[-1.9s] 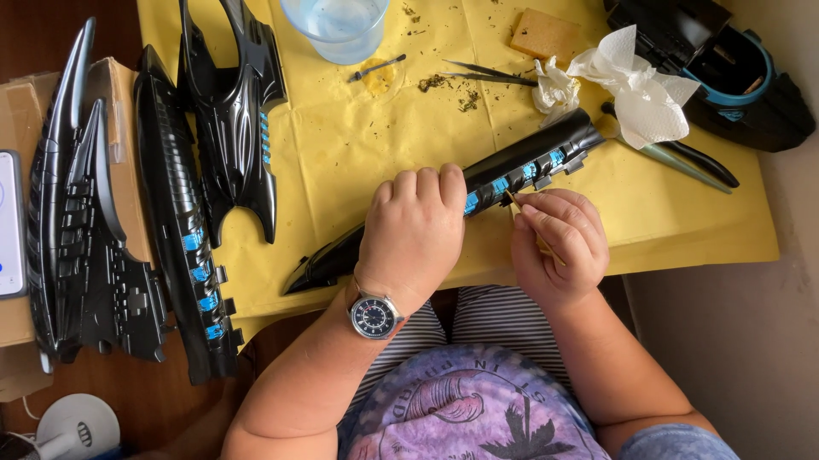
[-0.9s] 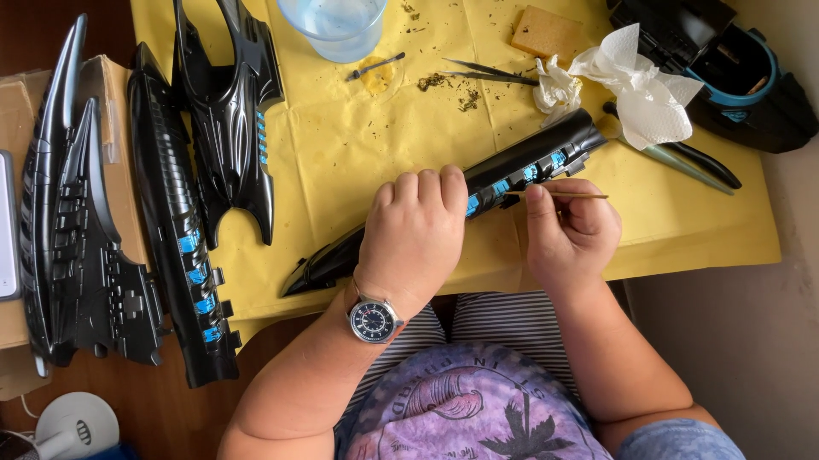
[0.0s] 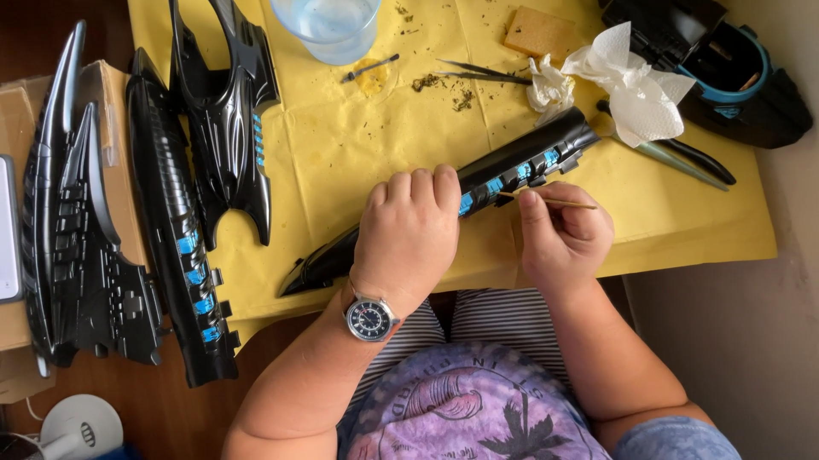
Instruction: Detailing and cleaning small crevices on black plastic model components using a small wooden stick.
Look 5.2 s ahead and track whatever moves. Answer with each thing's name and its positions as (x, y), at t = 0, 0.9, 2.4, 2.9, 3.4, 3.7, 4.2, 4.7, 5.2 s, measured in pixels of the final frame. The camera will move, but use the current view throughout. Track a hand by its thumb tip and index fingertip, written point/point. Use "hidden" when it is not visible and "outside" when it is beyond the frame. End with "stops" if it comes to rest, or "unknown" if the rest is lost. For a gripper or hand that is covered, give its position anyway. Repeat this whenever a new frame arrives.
thin wooden stick: (550, 201) (535, 224) (535, 222) (534, 223) (532, 223) (533, 227) (528, 235) (527, 234) (546, 223)
right hand: (526, 189)/(530, 197) (515, 201)/(514, 209) (522, 204)/(511, 210) (522, 206)/(510, 212) (522, 206)/(510, 212) (524, 209)/(512, 215) (519, 213)/(502, 220) (521, 214)/(503, 221) (532, 210)/(520, 214)

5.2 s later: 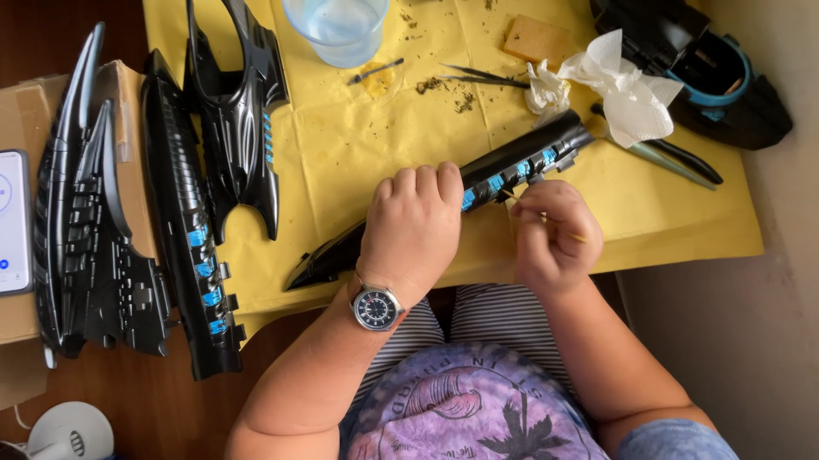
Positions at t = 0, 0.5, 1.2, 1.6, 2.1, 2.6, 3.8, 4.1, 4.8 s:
thin wooden stick: (546, 217) outside (505, 118) (564, 187) (548, 194) (550, 192) (529, 232) (528, 232) (530, 238)
left hand: (443, 184)/(443, 172) (445, 187)/(439, 181) (436, 193)/(442, 192) (444, 189)/(446, 176) stops
right hand: (533, 205)/(522, 209) outside (555, 31)/(563, 45) (577, 185)/(572, 187) (554, 191)/(550, 194) (557, 186)/(550, 191) (506, 218)/(505, 219) (516, 212)/(507, 214) (514, 213)/(504, 214)

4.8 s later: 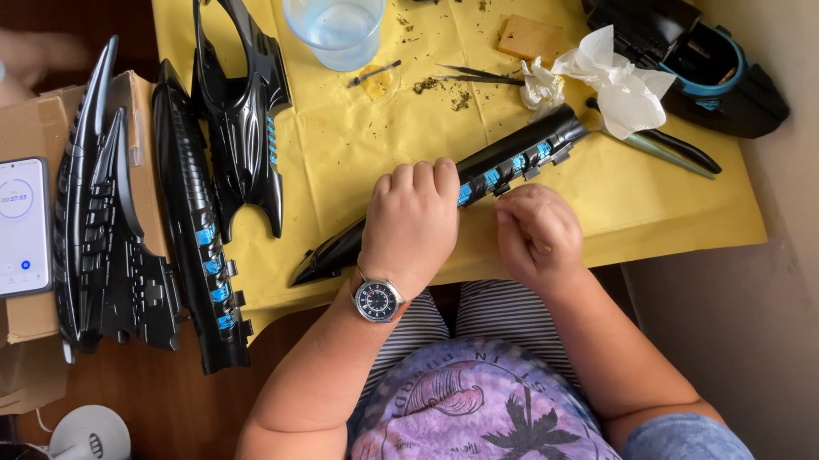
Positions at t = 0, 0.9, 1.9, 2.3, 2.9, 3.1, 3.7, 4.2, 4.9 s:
long black model part with blue accents: (466, 176) (448, 163) stops
thin wooden stick: (522, 230) (518, 193) stops
right hand: (506, 206)/(495, 207) (502, 178)/(496, 181) stops

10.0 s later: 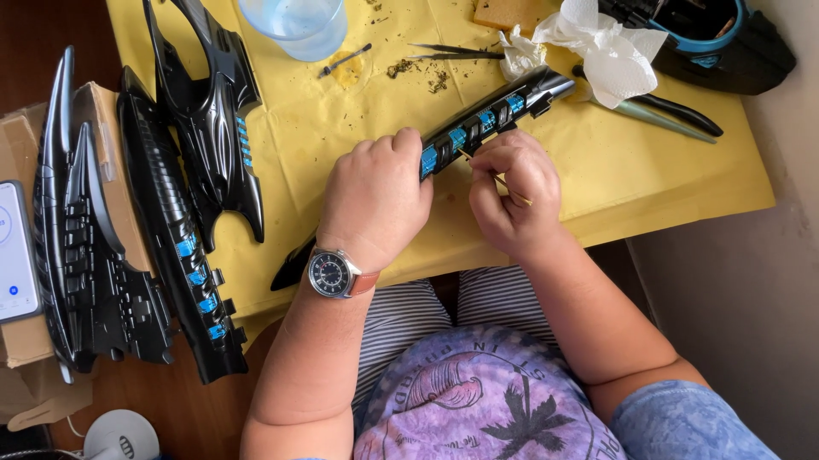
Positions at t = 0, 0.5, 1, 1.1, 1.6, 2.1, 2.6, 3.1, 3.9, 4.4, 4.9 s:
left hand: (435, 176)/(409, 161) (434, 174)/(408, 160) (433, 173)/(409, 161) (432, 174)/(408, 161) (431, 173)/(409, 160) (431, 174)/(409, 161) (432, 174)/(408, 161) (432, 174)/(408, 161) (425, 179)/(410, 159) (418, 173)/(412, 158) (412, 168)/(412, 159)
right hand: (485, 161)/(474, 167) (482, 160)/(471, 161) (488, 161)/(476, 164) (490, 158)/(477, 162) (490, 159)/(476, 163) (490, 158)/(478, 162) (488, 159)/(478, 162) (488, 159)/(478, 162) (496, 163)/(480, 168) (502, 162)/(481, 169) (504, 155)/(485, 164)

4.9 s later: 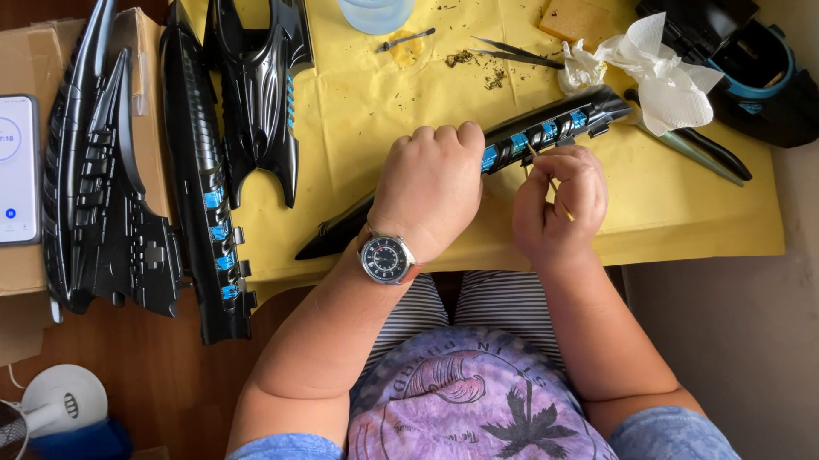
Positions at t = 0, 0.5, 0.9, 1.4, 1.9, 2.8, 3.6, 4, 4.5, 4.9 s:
thin wooden stick: (550, 181) (549, 186) (549, 190) (551, 190) (552, 189) (554, 184) (556, 185) (558, 187) (568, 182) (584, 176)
left hand: (461, 160)/(462, 150) (457, 158)/(462, 154) (456, 159)/(462, 156) (456, 156)/(463, 152) (458, 156)/(463, 151) (458, 157)/(463, 151) (457, 157)/(463, 152) (458, 157)/(463, 152) (479, 164)/(462, 148) (482, 156)/(457, 142)
right hand: (556, 162)/(538, 167) (555, 167)/(535, 174) (557, 170)/(535, 178) (555, 172)/(534, 177) (555, 172)/(537, 176) (557, 165)/(539, 170) (553, 163)/(538, 170) (554, 165)/(538, 172) (557, 166)/(553, 166) (570, 168)/(572, 166)

